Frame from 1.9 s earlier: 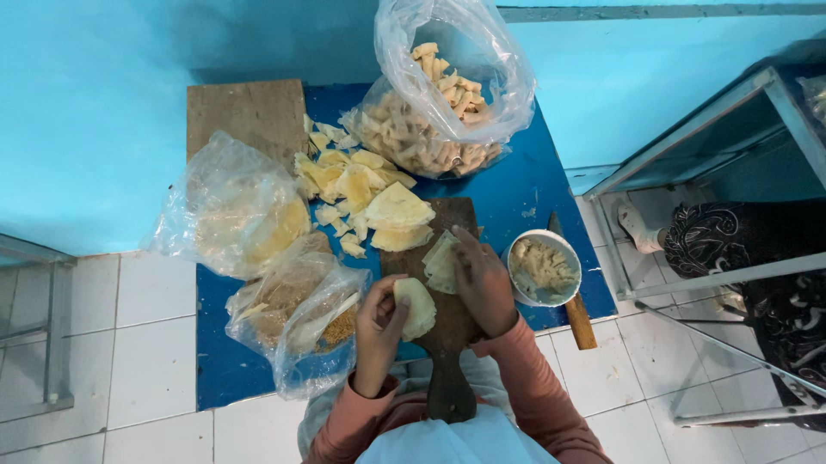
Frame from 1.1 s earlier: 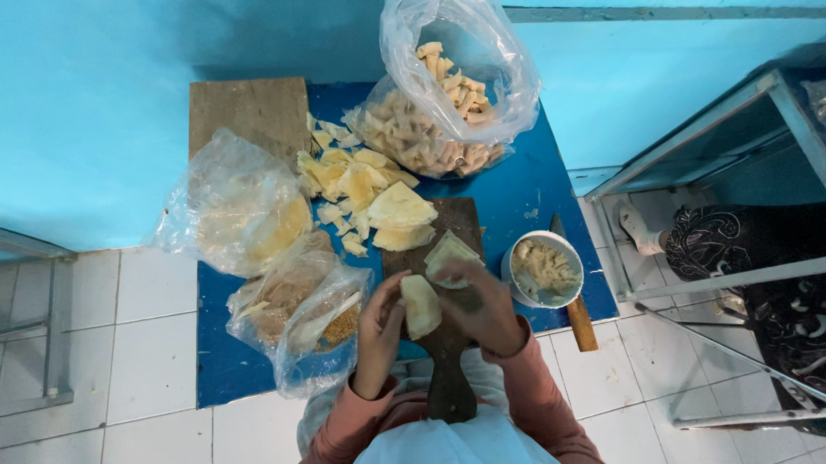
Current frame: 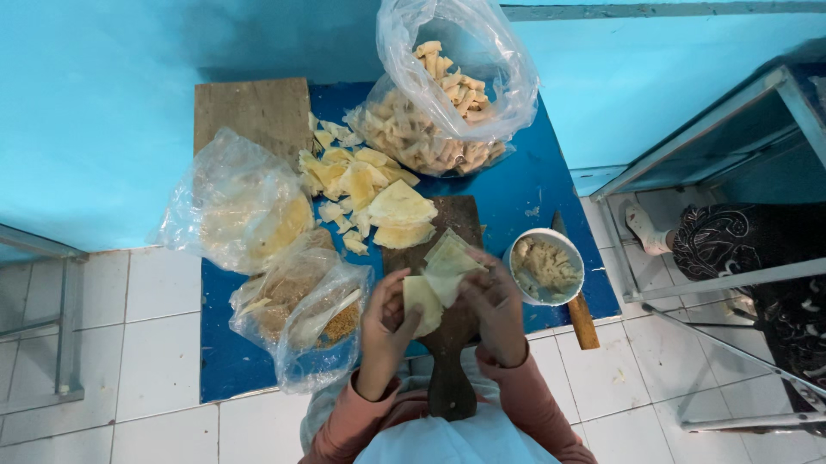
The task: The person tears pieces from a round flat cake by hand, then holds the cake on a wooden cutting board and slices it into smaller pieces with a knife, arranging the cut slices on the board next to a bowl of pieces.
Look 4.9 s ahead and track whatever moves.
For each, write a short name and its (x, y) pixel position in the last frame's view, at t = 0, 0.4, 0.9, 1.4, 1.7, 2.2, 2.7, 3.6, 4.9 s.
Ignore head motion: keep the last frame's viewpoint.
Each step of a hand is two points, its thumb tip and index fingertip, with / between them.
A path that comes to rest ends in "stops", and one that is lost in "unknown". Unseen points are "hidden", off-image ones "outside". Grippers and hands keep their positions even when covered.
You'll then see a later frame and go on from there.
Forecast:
thin translucent wrapper sheet: hidden hidden hidden hidden (433, 299) (479, 278) (507, 272) (454, 284) hidden
left hand: (420, 309)/(408, 271) (408, 305)/(396, 270) (408, 305)/(394, 270) (410, 308)/(397, 266) (422, 316)/(403, 266) (412, 308)/(395, 267) (404, 306)/(384, 267) (402, 309)/(387, 269) (404, 312)/(389, 272)
right hand: (464, 288)/(471, 254) (480, 270)/(481, 251) (449, 287)/(448, 263) (438, 329)/(450, 294) (445, 312)/(455, 286) (507, 277)/(521, 259) (515, 275)/(528, 264) (468, 295)/(480, 269) (459, 309)/(461, 284)

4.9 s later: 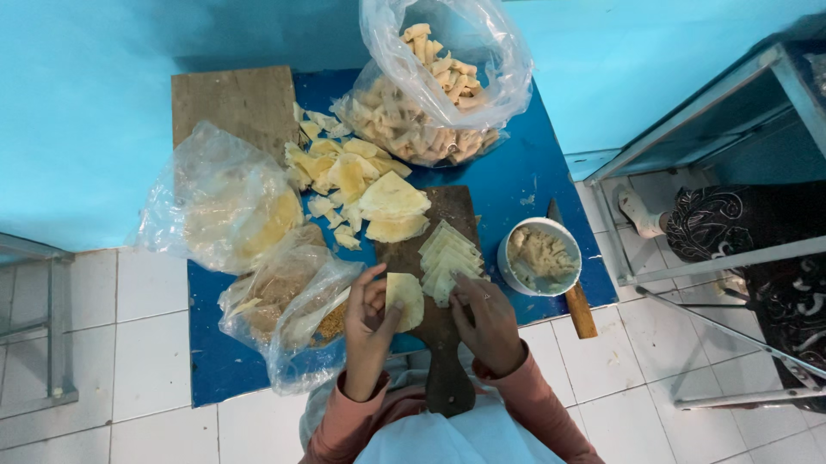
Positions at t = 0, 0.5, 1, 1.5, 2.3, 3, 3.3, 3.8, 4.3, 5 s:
stack of pale yellow wrapper wedges: (404, 302) (407, 294) (393, 254) (383, 252) (382, 257) stops
left hand: (400, 304)/(383, 265) (401, 293)/(389, 256) (380, 265)/(369, 230) (408, 276)/(397, 245) (413, 285)/(405, 255) (444, 318)/(441, 286) (445, 319)/(441, 289) (445, 317)/(442, 286) (447, 315)/(443, 286) (447, 312)/(442, 277)
right hand: (455, 299)/(456, 275) (468, 307)/(488, 274) (520, 321)/(536, 272) (516, 309)/(516, 270) (514, 306)/(540, 256) (458, 298)/(447, 273) (453, 303)/(456, 270) (454, 302)/(445, 268) (456, 289)/(463, 255) (460, 287)/(462, 249)

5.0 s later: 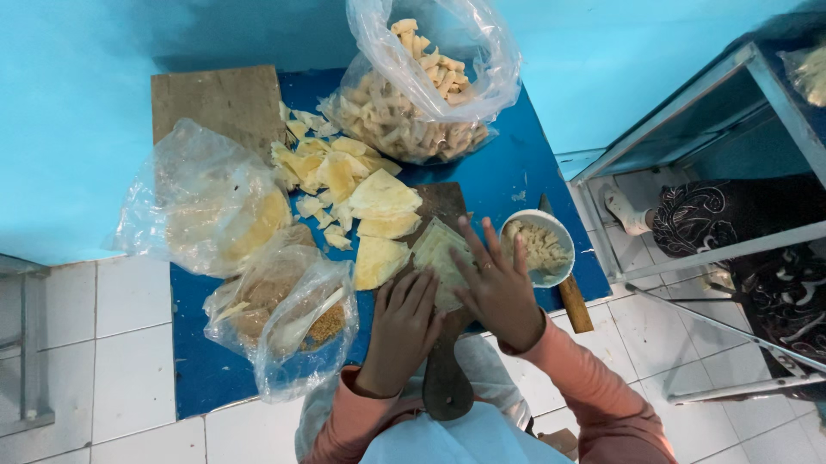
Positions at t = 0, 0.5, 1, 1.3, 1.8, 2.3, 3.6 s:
right hand: (453, 288)/(455, 249) (448, 286)/(451, 245) (479, 284)/(490, 232) (533, 311)/(536, 261) (525, 299)/(520, 267) (527, 298)/(528, 268) (535, 297)/(550, 278)

